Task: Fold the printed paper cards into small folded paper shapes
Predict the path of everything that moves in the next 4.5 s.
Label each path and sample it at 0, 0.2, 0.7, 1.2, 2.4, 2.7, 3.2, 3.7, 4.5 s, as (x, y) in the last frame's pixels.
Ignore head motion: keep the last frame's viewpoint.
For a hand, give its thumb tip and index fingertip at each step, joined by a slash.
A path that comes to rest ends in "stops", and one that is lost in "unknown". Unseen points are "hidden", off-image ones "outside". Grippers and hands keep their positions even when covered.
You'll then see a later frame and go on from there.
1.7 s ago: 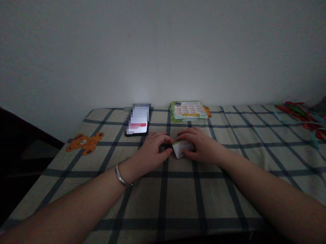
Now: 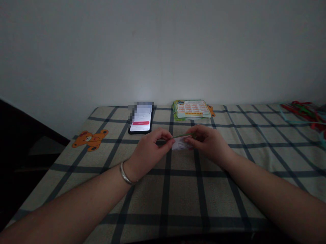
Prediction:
left hand: (173, 141)/(171, 140) (173, 140)/(171, 138) (173, 140)/(173, 137) (170, 136)/(170, 132) (171, 139)/(170, 139) (170, 140)/(170, 141) (170, 139)/(170, 141) (170, 139)/(170, 140) (166, 155)/(176, 150)
right hand: (185, 141)/(185, 138) (185, 141)/(185, 139) (184, 140)/(186, 136) (182, 144)/(184, 139) (184, 140)/(182, 138) (184, 140)/(180, 139) (184, 139)/(180, 140) (184, 140)/(178, 145) (182, 149)/(182, 148)

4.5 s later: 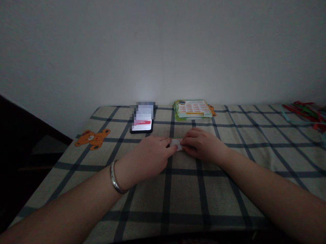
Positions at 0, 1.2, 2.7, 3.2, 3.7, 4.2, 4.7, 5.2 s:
left hand: (167, 154)/(177, 150) (167, 164)/(175, 154) (164, 160)/(173, 153) (162, 160)/(173, 153) (167, 157)/(176, 155) (166, 158)/(175, 155) (161, 157)/(171, 156) (169, 153)/(175, 149)
right hand: (184, 148)/(183, 148) (186, 153)/(181, 153) (193, 153)/(192, 157) (198, 152)/(197, 156) (190, 155)/(182, 153) (192, 155)/(187, 155) (197, 154)/(193, 156) (190, 153)/(189, 152)

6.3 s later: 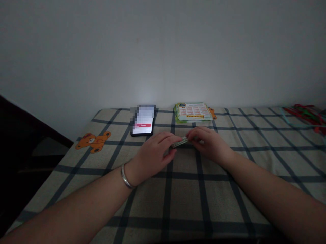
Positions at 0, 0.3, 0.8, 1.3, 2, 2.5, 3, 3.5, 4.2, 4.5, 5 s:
left hand: (173, 150)/(181, 141) (177, 157)/(183, 142) (174, 150)/(180, 141) (170, 144)/(178, 134) (172, 144)/(175, 140) (176, 155)/(180, 152) (177, 160)/(183, 156) (177, 160)/(181, 157) (178, 160)/(184, 155) stops
right hand: (191, 140)/(189, 141) (192, 142)/(188, 142) (189, 149)/(186, 146) (186, 151)/(185, 151) (189, 153)/(183, 153) (191, 154)/(185, 153) (193, 153)/(191, 153) (191, 146)/(188, 146) (189, 145)/(187, 145) stops

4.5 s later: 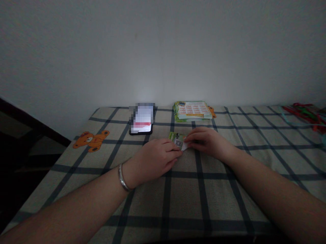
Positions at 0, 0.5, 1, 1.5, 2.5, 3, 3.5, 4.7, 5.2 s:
left hand: (178, 159)/(183, 155) (178, 158)/(183, 156) (178, 160)/(186, 154) (178, 164)/(186, 153) (178, 163)/(185, 151) (178, 164)/(185, 152) (178, 162)/(185, 154) (169, 164)/(183, 155) (167, 163)/(182, 155)
right hand: (188, 146)/(184, 143) (188, 145)/(185, 145) (188, 145)/(185, 146) (188, 145)/(185, 146) (189, 152)/(185, 152) (190, 153)/(188, 153) (194, 150)/(190, 150) (201, 146)/(201, 148) (200, 144)/(203, 147)

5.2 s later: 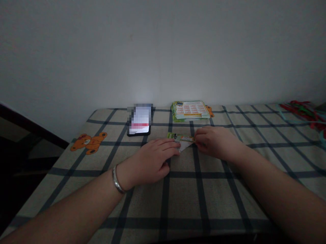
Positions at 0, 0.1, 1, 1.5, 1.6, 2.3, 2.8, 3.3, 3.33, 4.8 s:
left hand: (165, 164)/(180, 156) (165, 163)/(180, 156) (175, 157)/(177, 152) (175, 154)/(174, 150) (175, 155)/(174, 153) (171, 148)/(173, 143) (170, 141)/(169, 127) (174, 153)/(181, 147) (174, 154)/(182, 148) (176, 162)/(182, 146)
right hand: (198, 144)/(201, 146) (198, 144)/(199, 146) (186, 148)/(184, 148) (183, 151)/(186, 148) (182, 154)/(184, 150) (184, 143)/(183, 142) (185, 138)/(180, 132) (186, 138)/(180, 138) (185, 138)/(181, 138) (192, 153)/(180, 152)

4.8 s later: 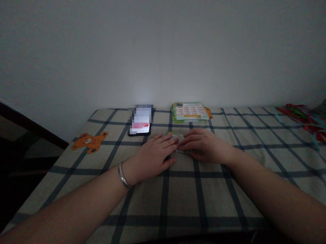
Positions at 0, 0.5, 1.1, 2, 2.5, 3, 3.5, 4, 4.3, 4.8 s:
left hand: (176, 161)/(181, 146) (171, 156)/(178, 152) (171, 159)/(179, 153) (171, 158)/(180, 152) (171, 157)/(182, 151) (173, 158)/(181, 152) (174, 158)/(181, 150) stops
right hand: (192, 153)/(180, 151) (187, 148)/(186, 150) (185, 142)/(186, 143) (186, 142)/(184, 143) (185, 141)/(183, 142) (185, 141)/(182, 141) (185, 140)/(184, 141) (186, 146)/(184, 144) (186, 144)/(182, 145) (185, 143)/(181, 145)

